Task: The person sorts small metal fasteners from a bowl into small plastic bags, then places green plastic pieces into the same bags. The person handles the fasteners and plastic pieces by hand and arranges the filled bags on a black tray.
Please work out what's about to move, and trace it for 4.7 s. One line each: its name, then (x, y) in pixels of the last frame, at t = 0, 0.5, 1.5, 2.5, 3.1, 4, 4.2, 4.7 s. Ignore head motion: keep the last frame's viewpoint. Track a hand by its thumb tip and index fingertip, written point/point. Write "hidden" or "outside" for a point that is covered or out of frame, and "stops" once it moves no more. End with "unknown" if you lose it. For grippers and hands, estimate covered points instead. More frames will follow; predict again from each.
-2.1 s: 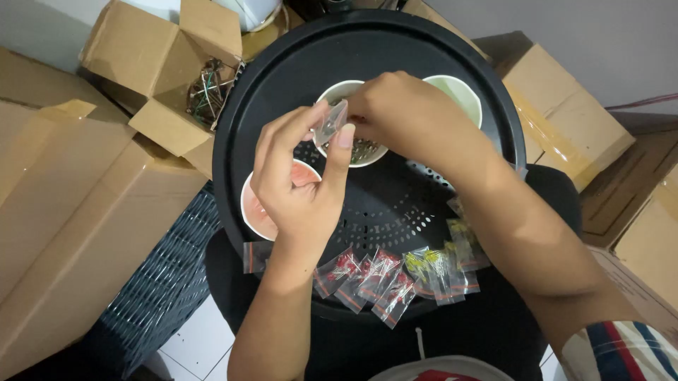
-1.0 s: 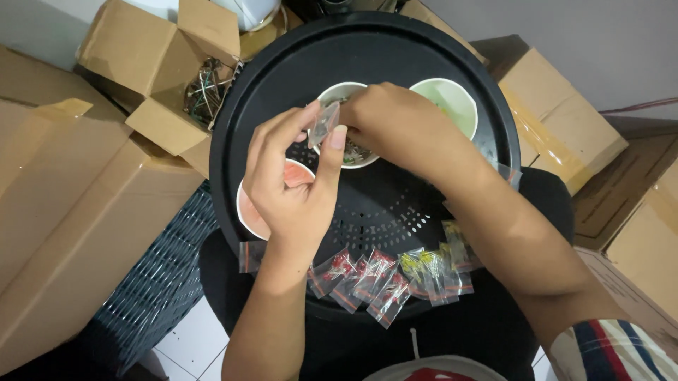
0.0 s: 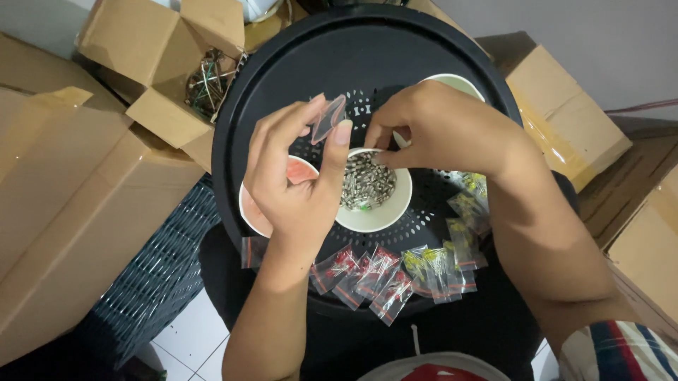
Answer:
small green LED piece: (366, 208) (366, 208) hidden hidden hidden hidden (370, 193) (360, 172)
right hand: (381, 161)/(376, 160) (378, 166)/(388, 168) (379, 203)/(387, 201) (381, 209)/(394, 207) (393, 202)/(407, 205) (405, 191)/(414, 200) (391, 188)/(406, 197) (370, 173)/(382, 176)

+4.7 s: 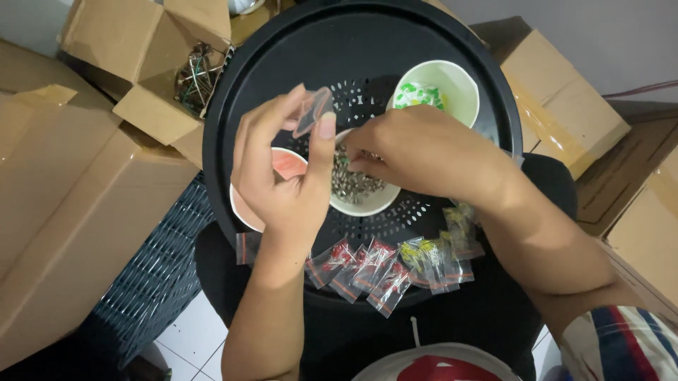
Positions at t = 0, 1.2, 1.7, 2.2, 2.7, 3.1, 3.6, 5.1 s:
small clear zip bag: (312, 111) (368, 114) (377, 110) (376, 104) (376, 103) (373, 101) (374, 101) (375, 107)
white paper cup of metal fasteners: (360, 173) (349, 135) stops
left hand: (324, 115)/(299, 93) (388, 117)/(377, 76) (394, 122)/(378, 73) (393, 120)/(376, 71) (392, 117)/(377, 70) (389, 115)/(374, 75) (387, 115)/(375, 76) (391, 121)/(376, 81)
right hand: (359, 164)/(372, 166) (430, 101)/(424, 94) (437, 123)/(432, 121) (421, 123)/(424, 122) (424, 115)/(418, 100) (431, 107)/(428, 84) (429, 103)/(421, 103) (400, 96)/(395, 80)

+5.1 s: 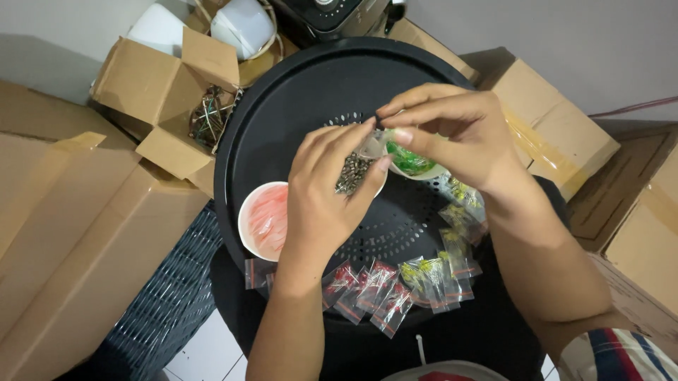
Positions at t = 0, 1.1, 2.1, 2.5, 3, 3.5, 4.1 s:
small clear zip bag: (371, 146) (363, 156) (362, 155) (360, 155) (353, 159) stops
small yellow LED piece: (386, 134) (355, 163) (353, 163) (355, 161) (367, 174) (366, 173) (366, 168)
left hand: (385, 157)/(371, 124) (374, 164)/(367, 138) (374, 163)/(365, 137) (370, 166)/(362, 135) (339, 156)/(323, 109) (343, 156)/(325, 108) (354, 159)/(334, 112)
right hand: (393, 135)/(388, 121) (411, 137)/(404, 139) (421, 126)/(409, 123) (410, 142)/(401, 134) (422, 137)/(410, 130) (412, 133)/(408, 117) (419, 130)/(409, 139)

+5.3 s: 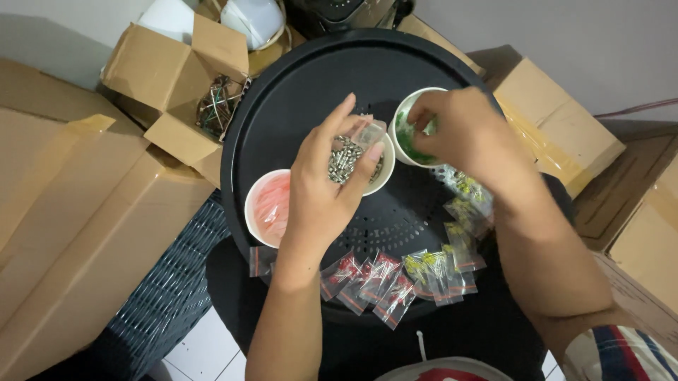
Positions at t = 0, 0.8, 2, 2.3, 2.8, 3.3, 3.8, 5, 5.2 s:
small yellow LED piece: hidden hidden hidden (375, 138) (356, 134) (354, 132) (356, 135) hidden hidden
left hand: (377, 150)/(352, 98) (382, 150)/(374, 115) (384, 152)/(374, 119) (380, 152)/(375, 121) (367, 146)/(349, 97) (366, 144)/(360, 104) (370, 146)/(362, 107) (385, 155)/(376, 123) (384, 155)/(377, 123)
right hand: (425, 138)/(412, 128) (470, 138)/(454, 143) (406, 124)/(433, 104) (387, 137)/(402, 120) (437, 67)/(445, 61) (461, 130)/(442, 124) (461, 131)/(446, 128) (399, 138)/(398, 119) (391, 138)/(389, 122)

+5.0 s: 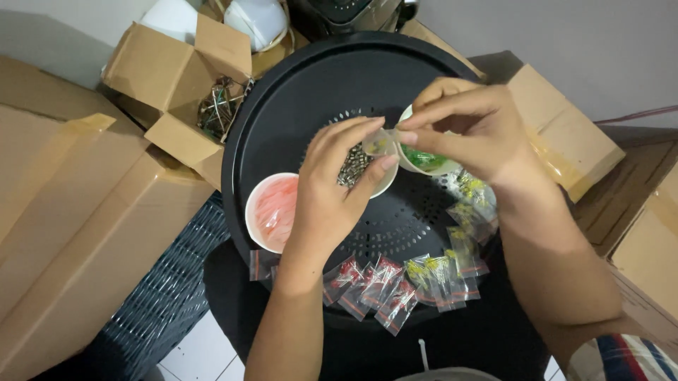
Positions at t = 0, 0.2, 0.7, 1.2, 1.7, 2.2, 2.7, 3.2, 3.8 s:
small clear zip bag: (380, 143) (379, 144) (373, 141) (359, 144) (358, 145) (368, 140) (374, 145) (374, 145) (361, 144)
small yellow LED piece: hidden hidden hidden hidden hidden (427, 101) (393, 135) (389, 135) hidden
left hand: (390, 158)/(381, 125) (389, 158)/(382, 125) (382, 153)/(375, 121) (349, 143)/(337, 96) (351, 144)/(337, 98) (376, 152)/(371, 120) (389, 160)/(377, 123) (386, 159)/(377, 121) (359, 145)/(353, 103)
right hand: (404, 141)/(403, 122) (396, 141)/(394, 124) (443, 114)/(437, 111) (458, 131)/(441, 133) (446, 134)/(442, 141) (434, 105)/(431, 100) (406, 141)/(406, 112) (408, 144)/(409, 110) (446, 125)/(433, 127)

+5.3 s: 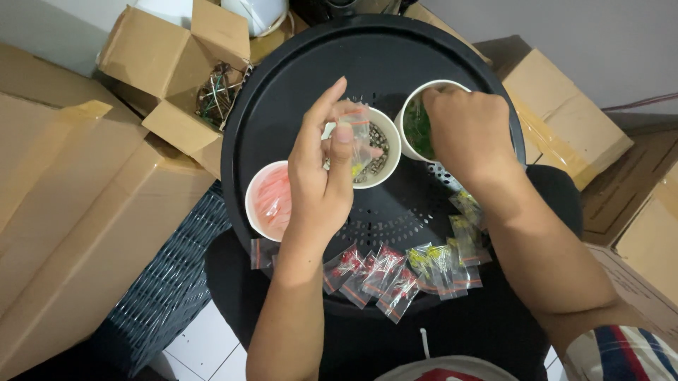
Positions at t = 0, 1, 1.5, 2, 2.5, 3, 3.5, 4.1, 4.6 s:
small clear zip bag: (354, 142) (354, 138) (357, 136) (366, 124) (379, 130) (375, 129) (370, 136) (369, 141) (371, 142)
small yellow LED piece: hidden hidden hidden hidden (390, 124) (389, 121) (382, 118) (374, 115) (381, 119)
left hand: (341, 129)/(341, 84) (343, 129)/(343, 86) (347, 129)/(346, 85) (373, 135)/(351, 85) (388, 144)/(378, 108) (386, 140)/(366, 96) (376, 136)/(356, 96) (355, 127)/(356, 85) (353, 129)/(367, 92)
right hand: (462, 119)/(441, 108) (452, 125)/(445, 117) (434, 103)/(437, 104) (438, 81)/(433, 79) (411, 106)/(407, 99) (404, 112)/(402, 102) (402, 118)/(398, 111) (402, 110)/(400, 104) (410, 104)/(405, 111)

